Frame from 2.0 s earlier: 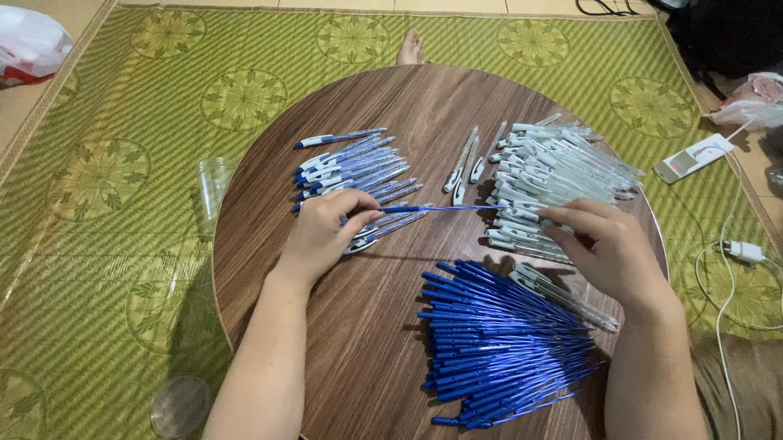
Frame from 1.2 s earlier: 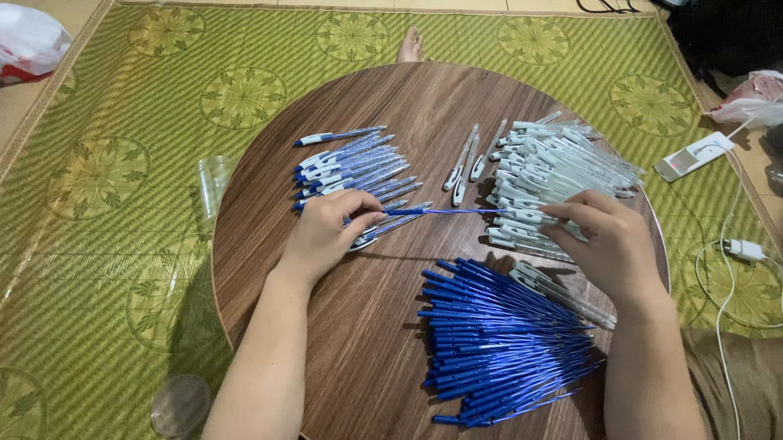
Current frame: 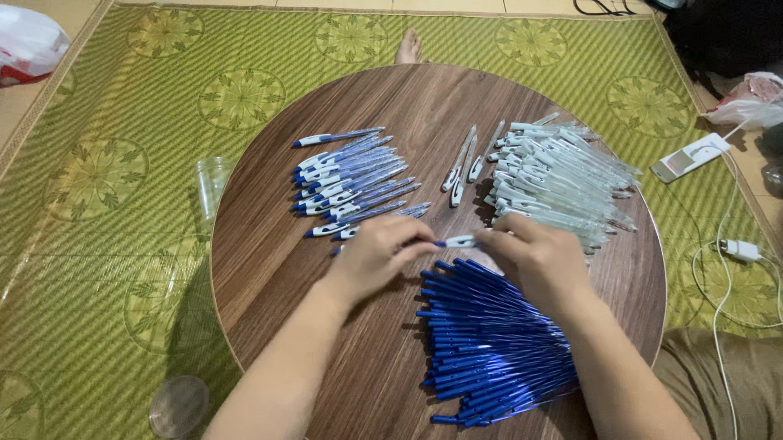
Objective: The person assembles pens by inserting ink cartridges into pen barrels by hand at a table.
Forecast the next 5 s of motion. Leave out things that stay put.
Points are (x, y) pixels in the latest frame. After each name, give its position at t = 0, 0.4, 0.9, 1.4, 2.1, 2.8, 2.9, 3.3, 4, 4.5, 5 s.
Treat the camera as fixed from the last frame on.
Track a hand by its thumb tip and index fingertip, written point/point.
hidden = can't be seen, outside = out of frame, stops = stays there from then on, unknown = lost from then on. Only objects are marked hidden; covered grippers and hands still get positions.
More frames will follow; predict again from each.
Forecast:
clear pen barrel with white clip: (487, 241) (483, 248) (483, 251) (483, 248) (483, 246) (481, 253) (482, 254) (485, 248) (380, 192) (374, 204) (378, 205)
clear pen barrel with white clip: (564, 293) (564, 293) (564, 293) (564, 293) (564, 293) (564, 293) (564, 293) (564, 293) (564, 293) (564, 286) (559, 261)
left hand: (436, 245)/(439, 243) (451, 260)/(443, 247) (449, 255)/(445, 258) (448, 253)/(443, 248) (445, 245)/(441, 237) (449, 259)/(448, 257) (450, 258)/(452, 256) (448, 238)/(454, 240) (333, 180)/(342, 169) (323, 194)/(323, 193) (440, 275)/(438, 269)
right hand: (485, 242)/(480, 240) (477, 247)/(476, 245) (473, 253)/(467, 244) (479, 248)/(476, 244) (483, 243)/(480, 241) (473, 252)/(470, 245) (474, 252)/(471, 246) (480, 242)/(479, 244) (518, 274)/(526, 261) (541, 291)/(545, 280) (542, 265)/(545, 259)

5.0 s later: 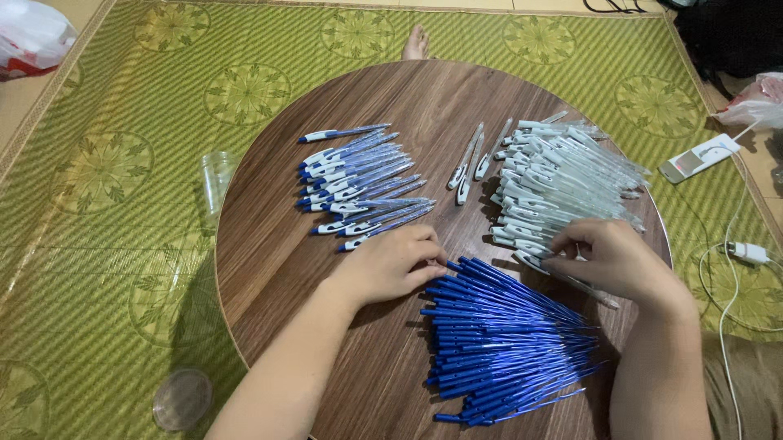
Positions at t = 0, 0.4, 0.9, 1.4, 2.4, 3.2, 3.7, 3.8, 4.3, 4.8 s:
blue ink cartridge: hidden (493, 291) (451, 223) (452, 226) hidden hidden hidden hidden hidden hidden
clear pen barrel with white clip: (565, 262) (562, 250) (553, 236) (555, 234) (489, 256) (489, 251) (488, 253) (488, 253) (491, 255) (418, 186)
left hand: (444, 274)/(442, 267) (437, 276)/(428, 270) (390, 222)/(390, 224) (391, 225)/(391, 226) (449, 264)/(445, 252) (451, 257)/(446, 246) (450, 259)/(446, 246) (451, 254)/(446, 247) (455, 255)/(445, 257) (371, 178)/(369, 182)
right hand: (547, 265)/(550, 259) (548, 254)/(550, 246) (558, 245)/(559, 237) (553, 243)/(558, 236) (489, 260)/(483, 255) (485, 258)/(483, 251) (484, 259)/(480, 250) (483, 262)/(482, 253) (485, 255)/(485, 251) (530, 243)/(538, 230)

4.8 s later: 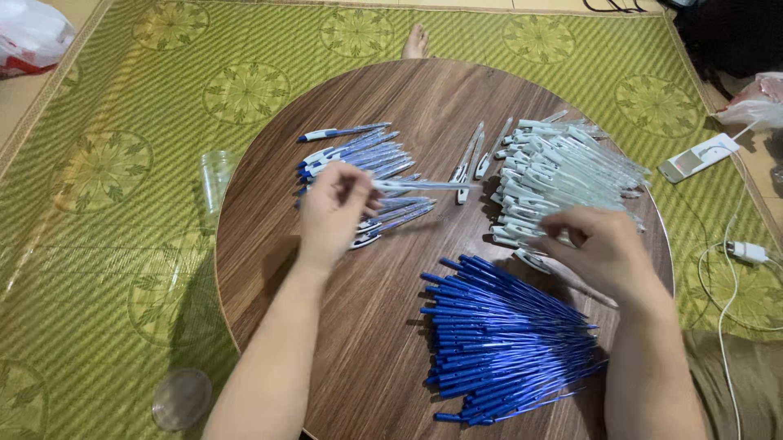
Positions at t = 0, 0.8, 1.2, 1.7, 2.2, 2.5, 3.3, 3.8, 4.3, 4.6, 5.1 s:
clear pen barrel with white clip: (418, 186) (392, 199) (392, 199) (392, 199) (392, 199) (392, 199) hidden hidden hidden hidden hidden
clear pen barrel with white clip: (566, 279) (550, 252) (552, 251) (551, 248) (551, 250) (551, 249) (554, 233) (554, 231) (515, 245) (515, 242) (489, 247)
blue ink cartridge: hidden hidden (493, 281) (477, 247) hidden hidden (466, 257) stops
blue ink cartridge: hidden hidden hidden hidden (521, 278) (519, 275) (462, 214) (462, 218) (476, 237) (476, 234) hidden
left hand: (371, 178)/(369, 182) (440, 259)/(442, 252) (456, 269)/(446, 261) (419, 244)/(419, 236) (472, 261)/(476, 244) (471, 262)/(469, 250) (404, 213)/(404, 212) (406, 216)/(404, 215) (428, 228)/(430, 225) (424, 226)/(424, 224) (445, 246)/(442, 242)
right hand: (530, 243)/(538, 230) (558, 261)/(552, 256) (550, 258)/(547, 253) (552, 251)/(546, 242) (549, 256)/(538, 243) (551, 253)/(542, 243) (564, 243)/(554, 235) (558, 243)/(550, 236) (505, 250)/(497, 241) (504, 240)/(493, 235) (484, 252)/(476, 242)

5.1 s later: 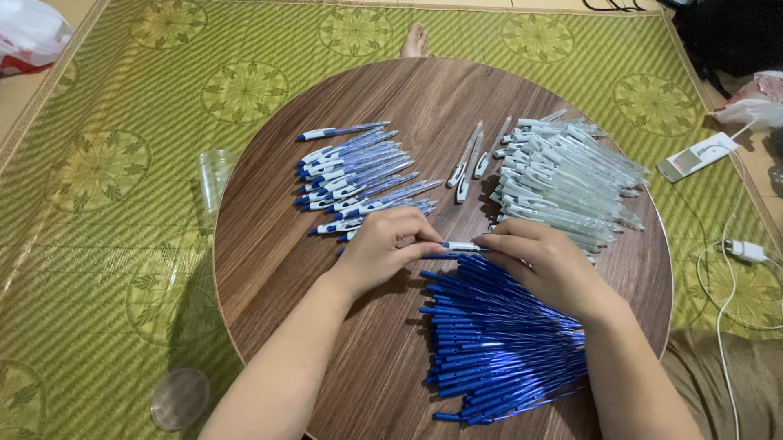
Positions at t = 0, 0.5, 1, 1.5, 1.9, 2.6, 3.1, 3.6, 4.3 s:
clear pen barrel with white clip: (489, 248) (455, 223) (356, 172) hidden hidden hidden hidden hidden hidden
blue ink cartridge: hidden hidden hidden hidden hidden (505, 267) (458, 215) stops
clear pen barrel with white clip: hidden hidden hidden hidden hidden (543, 262) (544, 258) (548, 247) (559, 221)
left hand: (445, 247)/(442, 243) (419, 213)/(416, 209) (319, 171)/(316, 170) (410, 220)/(411, 213) (438, 261)/(435, 253) (445, 261)/(445, 251) (401, 218)/(397, 215) (397, 214)/(394, 213) (396, 214)/(395, 213)
right hand: (484, 253)/(476, 243) (483, 250)/(473, 221) (516, 230)/(511, 204) (536, 244)/(535, 227) (542, 245)/(536, 238) (527, 259)/(528, 242) (543, 265)/(535, 258) (539, 261)/(530, 241) (547, 226)/(560, 218)

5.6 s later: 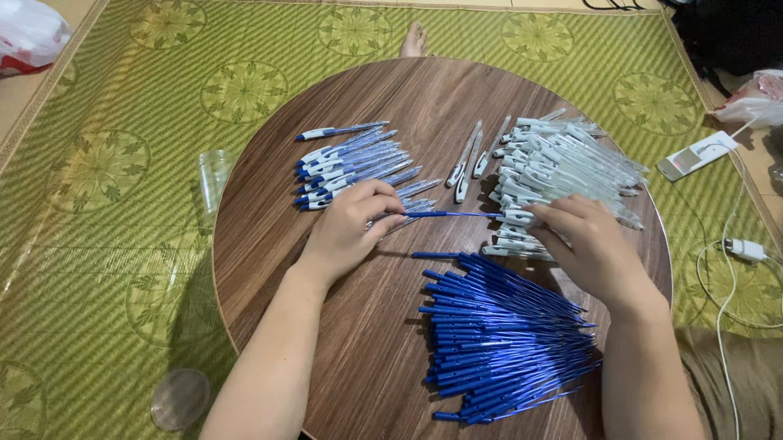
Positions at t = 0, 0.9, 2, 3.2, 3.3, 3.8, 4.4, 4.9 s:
clear pen barrel with white clip: (549, 221) (556, 218) (541, 225) (492, 249) (490, 250) (493, 236) (490, 237) (337, 139)
left hand: (404, 219)/(403, 214) (402, 213)/(401, 212) (414, 219)/(425, 211) (476, 267)/(477, 203) (485, 275)/(483, 202) (443, 218)/(455, 207) (447, 216)/(444, 230) (287, 153)/(294, 160)
right hand: (535, 232)/(529, 213) (540, 224)/(532, 206) (525, 236)/(513, 214) (478, 259)/(475, 249) (477, 259)/(469, 244) (479, 244)/(473, 222) (480, 245)/(476, 219) (510, 231)/(508, 201)

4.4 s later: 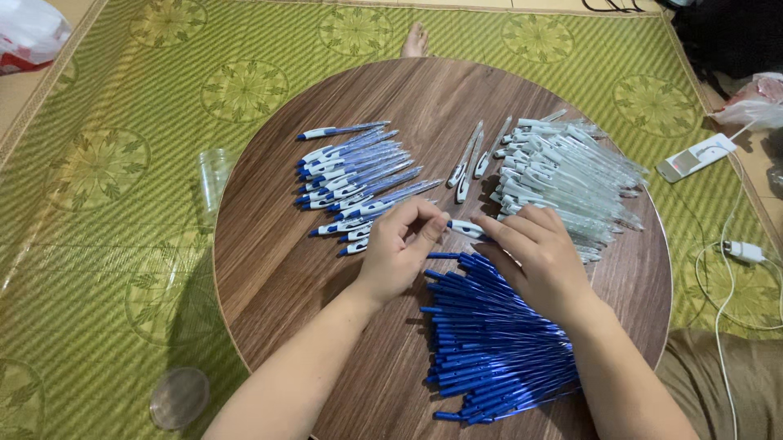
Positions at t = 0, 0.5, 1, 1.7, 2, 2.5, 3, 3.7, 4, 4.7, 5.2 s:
clear pen barrel with white clip: (489, 236) (337, 138) (348, 148) (347, 148) hidden hidden hidden hidden hidden hidden hidden
blue ink cartridge: hidden hidden hidden hidden hidden (514, 284) (470, 219) (459, 208) (460, 211) (457, 206) (461, 212)
clear pen barrel with white clip: (528, 254) (528, 254) (528, 254) (528, 254) (533, 256) (542, 250) (558, 221) (557, 218) (551, 221) (556, 216) (552, 222)
left hand: (447, 215)/(444, 229) (287, 152)/(294, 158) (293, 157)/(294, 168) (405, 210)/(404, 202) (435, 263)/(434, 252) (461, 263)/(456, 258) (411, 221)/(410, 212) (399, 210)/(399, 204) (402, 214)/(402, 207) (397, 209)/(397, 203) (403, 214)/(403, 207)
right hand: (479, 244)/(476, 218) (509, 230)/(507, 200) (504, 233)/(500, 206) (513, 270)/(519, 260) (530, 266)/(526, 254) (538, 264)/(529, 255) (588, 219)/(594, 216) (577, 224)/(580, 221) (567, 225)/(574, 221) (573, 221)/(582, 219) (547, 227)/(557, 224)

